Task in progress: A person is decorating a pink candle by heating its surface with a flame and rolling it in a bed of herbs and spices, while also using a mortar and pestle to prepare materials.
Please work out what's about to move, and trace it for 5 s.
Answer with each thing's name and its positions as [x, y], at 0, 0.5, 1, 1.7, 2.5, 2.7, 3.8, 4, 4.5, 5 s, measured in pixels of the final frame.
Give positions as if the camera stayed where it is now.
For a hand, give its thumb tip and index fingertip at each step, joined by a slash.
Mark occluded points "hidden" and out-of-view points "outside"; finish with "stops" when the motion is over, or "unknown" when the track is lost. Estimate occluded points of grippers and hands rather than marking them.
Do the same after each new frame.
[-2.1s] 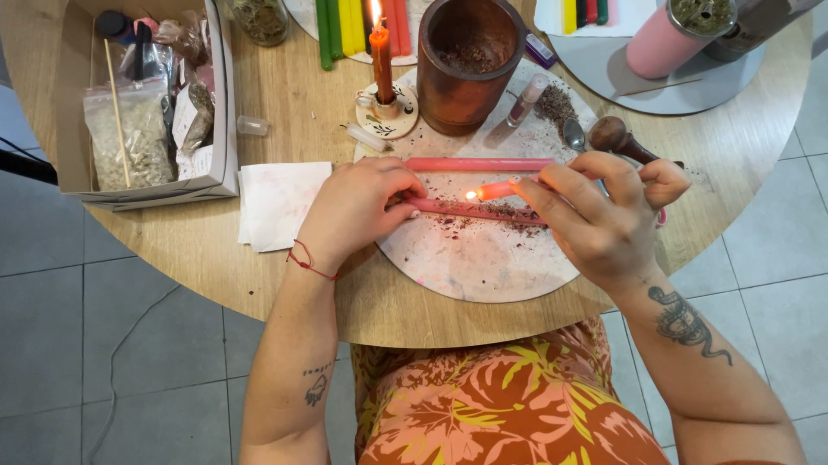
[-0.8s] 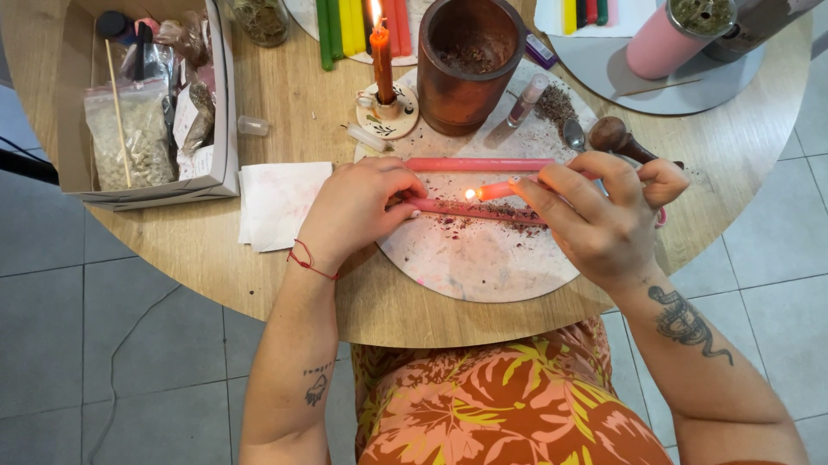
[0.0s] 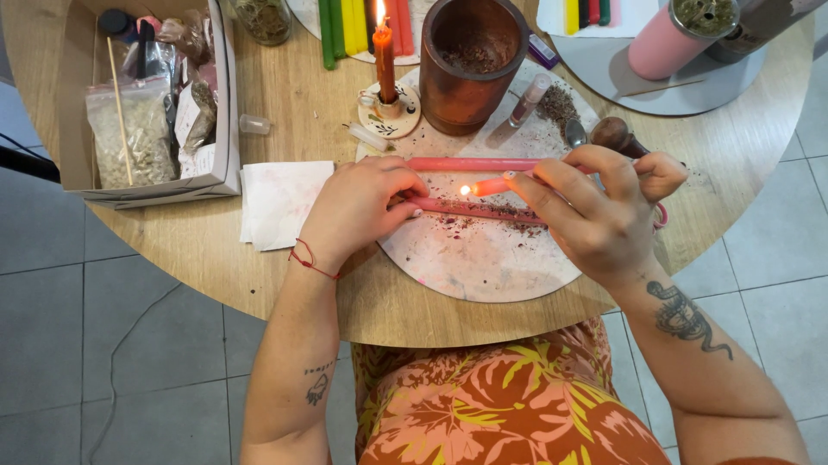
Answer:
right hand: [530, 161]/[520, 183] [538, 162]/[509, 175] [542, 165]/[514, 174] [549, 165]/[516, 174] [549, 164]/[517, 176] [548, 162]/[514, 172] [537, 163]/[512, 173] stops

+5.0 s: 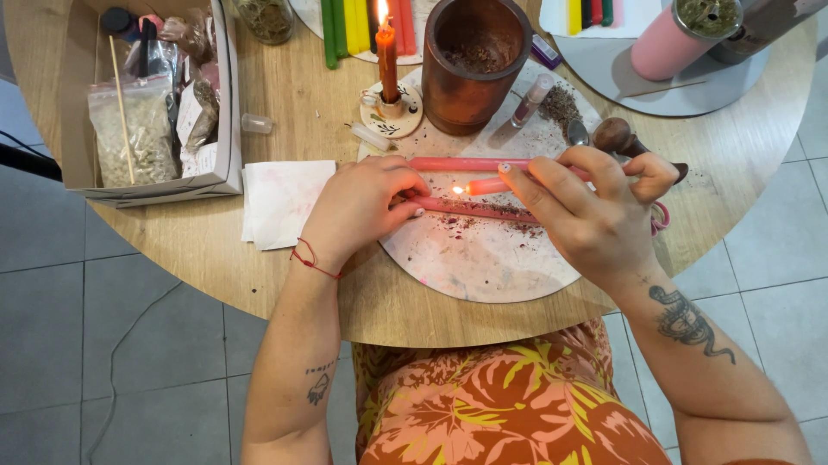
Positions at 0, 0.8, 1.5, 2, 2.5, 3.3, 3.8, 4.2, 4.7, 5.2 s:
right hand: [537, 163]/[512, 176] [531, 163]/[512, 176] [539, 165]/[509, 175] [529, 158]/[508, 172] [529, 160]/[504, 173] [528, 161]/[503, 175] [527, 161]/[504, 173] [524, 160]/[501, 172] stops

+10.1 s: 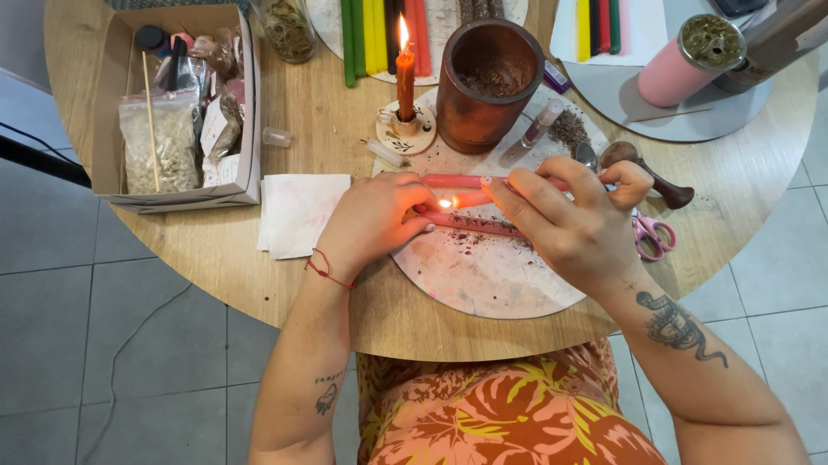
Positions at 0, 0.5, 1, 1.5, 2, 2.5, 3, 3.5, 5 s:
herb-coated pink candle: [481, 226] [481, 226] [492, 228] [500, 224] [533, 226] stops
shorter plain pink candle: [490, 196] [490, 196] [556, 204] [611, 255] [570, 181] [595, 149] [584, 153] [587, 153] [505, 176]
pink-handled scissors: [644, 231] [644, 231] [644, 231] [644, 231] [644, 231] [634, 211] [645, 223] [666, 190] [650, 210]
left hand: [428, 219]/[433, 212] [430, 218]/[434, 213] [431, 227]/[433, 210] [437, 228]/[446, 196] [588, 180]/[599, 175] [618, 162]/[599, 146] [596, 157]/[592, 138] [614, 148]/[607, 136] [525, 190]/[528, 172]
right hand: [517, 177]/[498, 187] [518, 175]/[499, 188] [548, 219]/[543, 197] [620, 271]/[602, 255] [636, 231]/[661, 217] [647, 224]/[654, 211] [670, 247]/[672, 221] [652, 211]/[671, 170] [669, 235]/[668, 218]

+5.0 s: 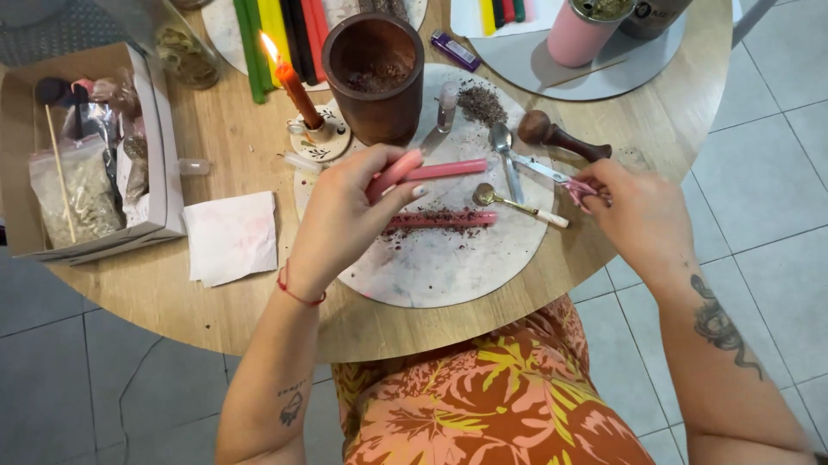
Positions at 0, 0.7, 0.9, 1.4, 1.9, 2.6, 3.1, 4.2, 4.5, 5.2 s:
herb-coated pink candle: [430, 220] [421, 220] [423, 214] [404, 198] [397, 177] [393, 172] [393, 175] [437, 229] stops
shorter plain pink candle: [392, 176] [340, 216] [344, 212] [321, 192] [295, 180] [281, 175] [282, 176] [349, 215] [295, 252] [325, 236]
left hand: [415, 186]/[414, 168] [361, 232]/[360, 213] [361, 227]/[358, 209] [359, 193]/[353, 181] [323, 176]/[321, 165] [313, 167]/[313, 157] [314, 170]/[313, 160] [354, 224]/[351, 207] [381, 218]/[382, 202] [433, 207]/[422, 197]
right hand: [589, 200]/[584, 183] [494, 223]/[491, 209] [494, 212]/[493, 195] [470, 292]/[455, 253] [387, 316]/[381, 247] [426, 294]/[433, 230] [362, 324]/[359, 237] [449, 198]/[449, 191] [453, 204]/[457, 187] [449, 202]/[451, 191]

